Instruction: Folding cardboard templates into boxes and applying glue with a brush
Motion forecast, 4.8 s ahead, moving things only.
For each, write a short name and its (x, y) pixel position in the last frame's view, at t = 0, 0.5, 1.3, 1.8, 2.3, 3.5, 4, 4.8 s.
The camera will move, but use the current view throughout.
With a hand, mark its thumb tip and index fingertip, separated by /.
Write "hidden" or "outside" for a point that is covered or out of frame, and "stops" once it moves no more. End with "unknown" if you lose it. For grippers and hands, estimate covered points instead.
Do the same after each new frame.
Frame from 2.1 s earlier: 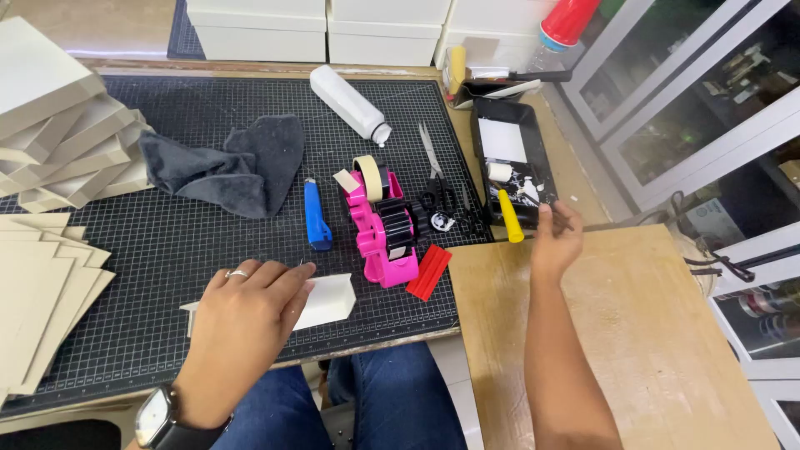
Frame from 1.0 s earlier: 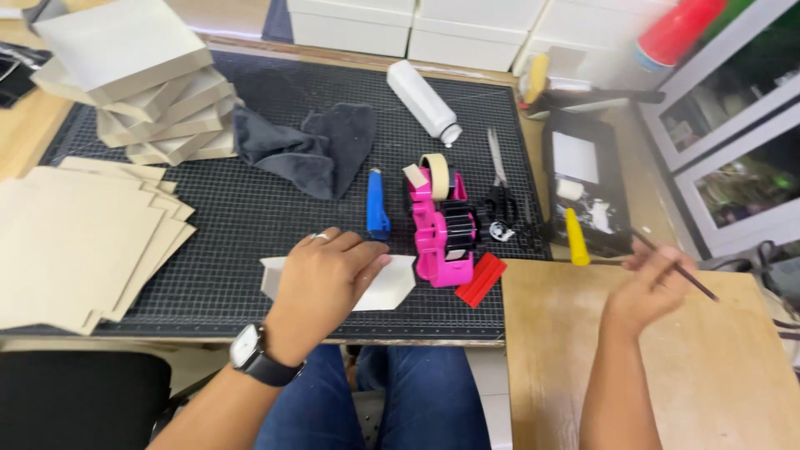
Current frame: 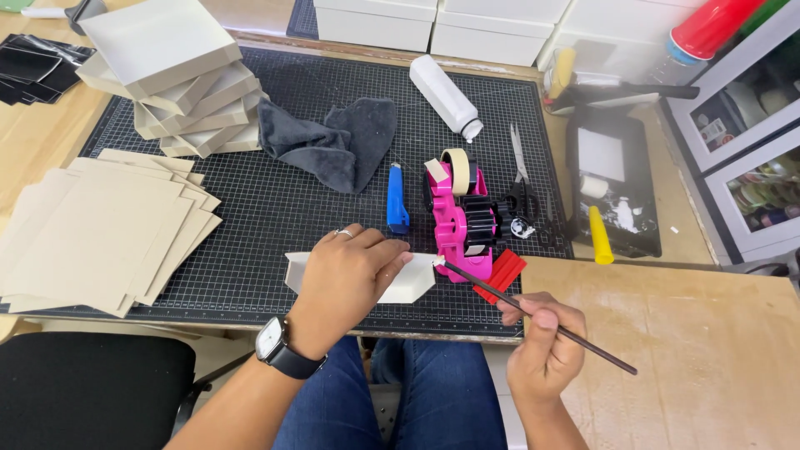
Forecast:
cardboard box being folded: (365, 276) (364, 276) (364, 275) (362, 271) (363, 271) (333, 268) stops
thin dark glue brush: (538, 318) (542, 323) (547, 325) (678, 265) (639, 267) stops
left hand: (407, 256)/(402, 251) (407, 256)/(402, 252) (407, 257)/(400, 252) (408, 255)/(399, 254) (407, 251)/(409, 246) (395, 262)/(396, 260) (397, 289)/(394, 263) (397, 289)/(398, 264)
right hand: (544, 314)/(529, 308) (553, 321)/(531, 314) (557, 323)/(535, 318) (678, 260)/(668, 257) (696, 316)/(715, 314) (396, 287)/(401, 260) stops

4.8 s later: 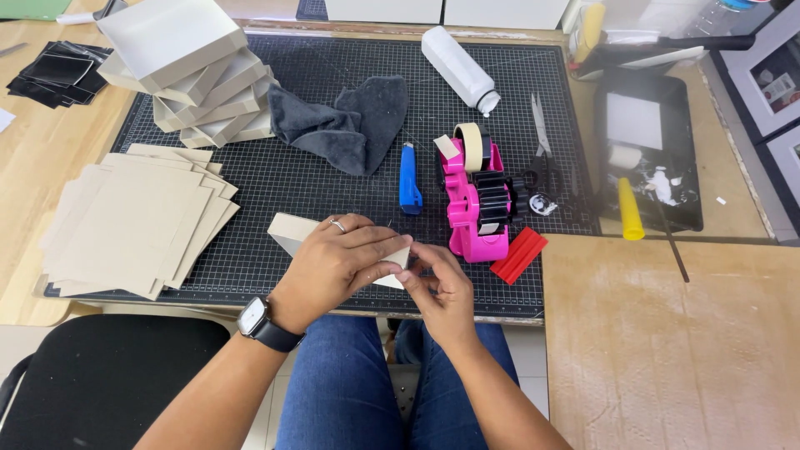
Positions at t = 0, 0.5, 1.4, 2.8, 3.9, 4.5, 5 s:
small piece of masking tape: hidden hidden hidden hidden hidden (439, 237) (412, 256)
right hand: (402, 270)/(410, 243) (400, 272)/(408, 245) (403, 269)/(411, 244) (518, 237)/(528, 230) (515, 175)/(522, 189) (448, 239)/(448, 230) (415, 248)/(413, 203)

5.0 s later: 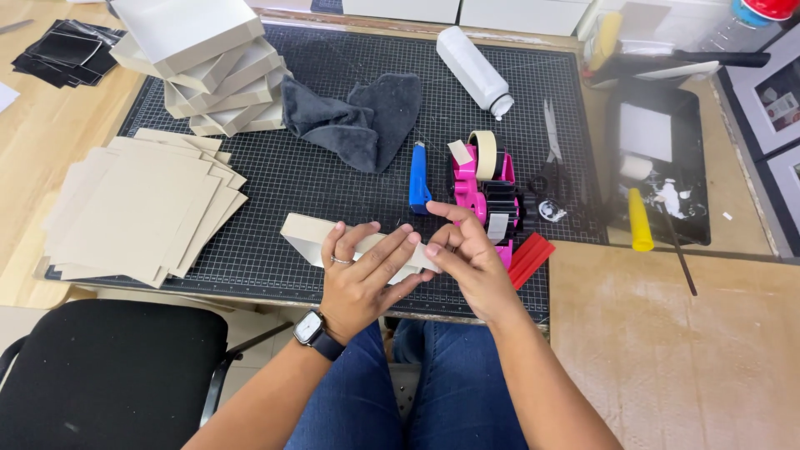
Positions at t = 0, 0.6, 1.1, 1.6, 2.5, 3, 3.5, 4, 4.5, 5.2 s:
left hand: (421, 270)/(418, 237) (420, 270)/(417, 235) (418, 274)/(419, 247) (422, 276)/(415, 248) (394, 257)/(418, 247) (410, 258)/(418, 246) (407, 259)/(417, 246) (406, 258)/(416, 244) (405, 262)/(418, 247) (412, 258)/(417, 241)
right hand: (430, 250)/(429, 205) (429, 248)/(432, 204) (427, 253)/(425, 212) (434, 249)/(426, 216) (438, 254)/(426, 237) (438, 254)/(426, 238) (438, 252)/(428, 238) (438, 256)/(432, 247) (436, 253)/(430, 242) (533, 256)/(535, 267)

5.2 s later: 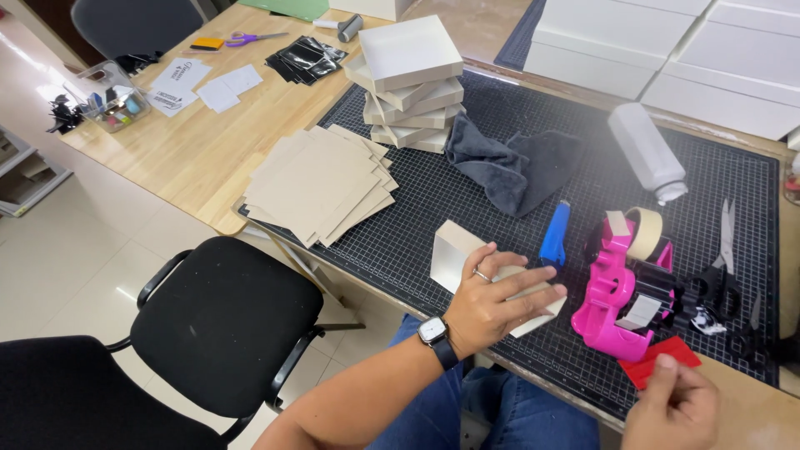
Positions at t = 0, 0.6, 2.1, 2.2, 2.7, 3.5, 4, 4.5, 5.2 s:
cardboard box being folded: (491, 278) (497, 272) (500, 270) (499, 270) (504, 270) (533, 322) (492, 281) (543, 285) (498, 278)
red plastic squeegee: (660, 363) (662, 352) (589, 314) (588, 315) (705, 375) (665, 356) stops
left hand: (546, 304)/(560, 290) (551, 296)/(559, 269) (554, 293)/(574, 271) (556, 292)/(574, 270) (545, 267)/(567, 253) (537, 258)/(558, 235) (516, 234)/(510, 166) (555, 382)/(597, 326) (560, 335)/(579, 289)
right hand: (670, 357)/(668, 370) (638, 358)/(663, 348) (564, 318)/(572, 310) (562, 317)/(571, 309) (687, 374)/(717, 383) (711, 407)/(742, 409) (481, 353)/(473, 343) (559, 359)/(548, 352) outside

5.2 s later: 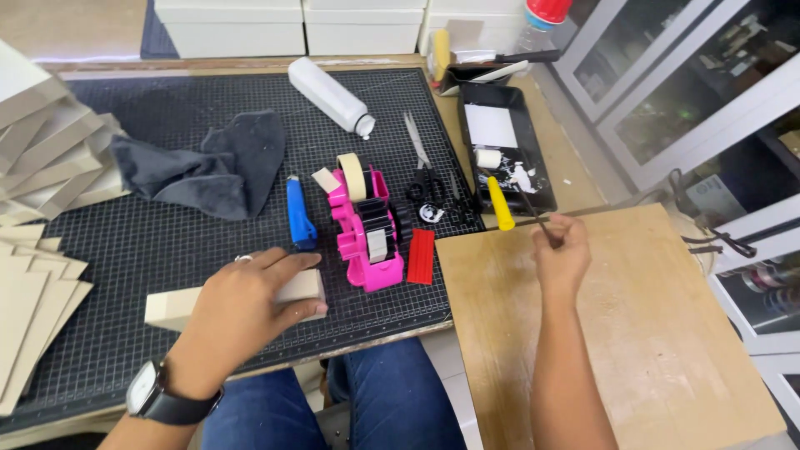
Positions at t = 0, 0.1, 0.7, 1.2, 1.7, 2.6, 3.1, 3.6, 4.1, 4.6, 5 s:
cardboard box being folded: (234, 304) (235, 303) (226, 306) (238, 304) (244, 306) (243, 309) (243, 307) (229, 310) (219, 288) (203, 293) (201, 288)
thin dark glue brush: (536, 215) (543, 203) (546, 205) (555, 236) (451, 325) (430, 311) (431, 302) (535, 268) (551, 220) (530, 224) (530, 224)
left hand: (323, 312)/(316, 260) (326, 311)/(317, 273) (318, 311)/(306, 273) (323, 314)/(306, 281) (323, 311)/(313, 272) (323, 312)/(310, 278) (322, 313)/(311, 276) (318, 317)/(307, 285) (304, 309)/(297, 271) (269, 341)/(276, 307) (242, 339)/(266, 278)
right hand: (539, 232)/(551, 220) (547, 209)/(554, 204) (546, 201)/(542, 199) (555, 227)/(546, 212) (450, 322)/(434, 312) (423, 305)/(407, 302) (425, 295)/(409, 292) (542, 258)/(530, 257) (571, 212)/(568, 204) (310, 330)/(306, 287) (273, 325)/(262, 315)

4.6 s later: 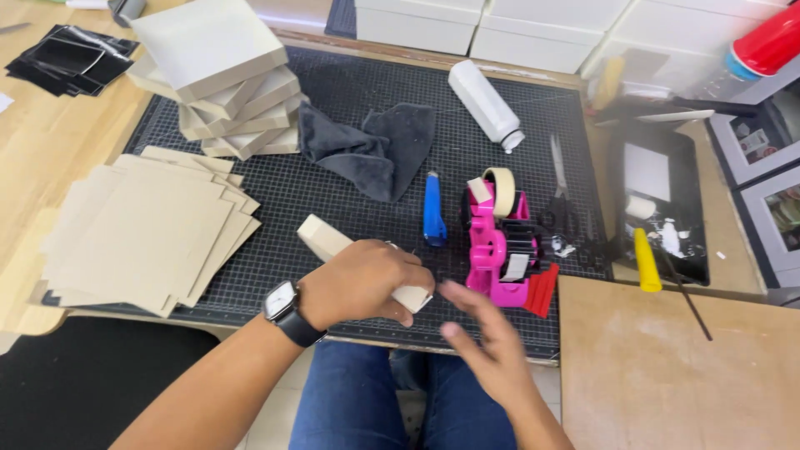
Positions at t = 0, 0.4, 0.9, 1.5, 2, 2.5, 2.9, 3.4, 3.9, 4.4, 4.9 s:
cardboard box being folded: (365, 264) (359, 258) (378, 239) stops
left hand: (408, 324)/(422, 296) (382, 313)/(420, 268) (402, 297)/(409, 251) (406, 297)/(415, 261) (409, 299)/(426, 265) stops
right hand: (446, 328)/(448, 285) (408, 309)/(401, 297) (414, 296)/(406, 290) (409, 293)/(399, 294) (409, 295)/(401, 297) (409, 295)/(401, 299) (408, 294)/(403, 298) (413, 297)/(418, 283) (413, 296)/(418, 283) (410, 285)/(407, 282) (406, 290)/(407, 281)

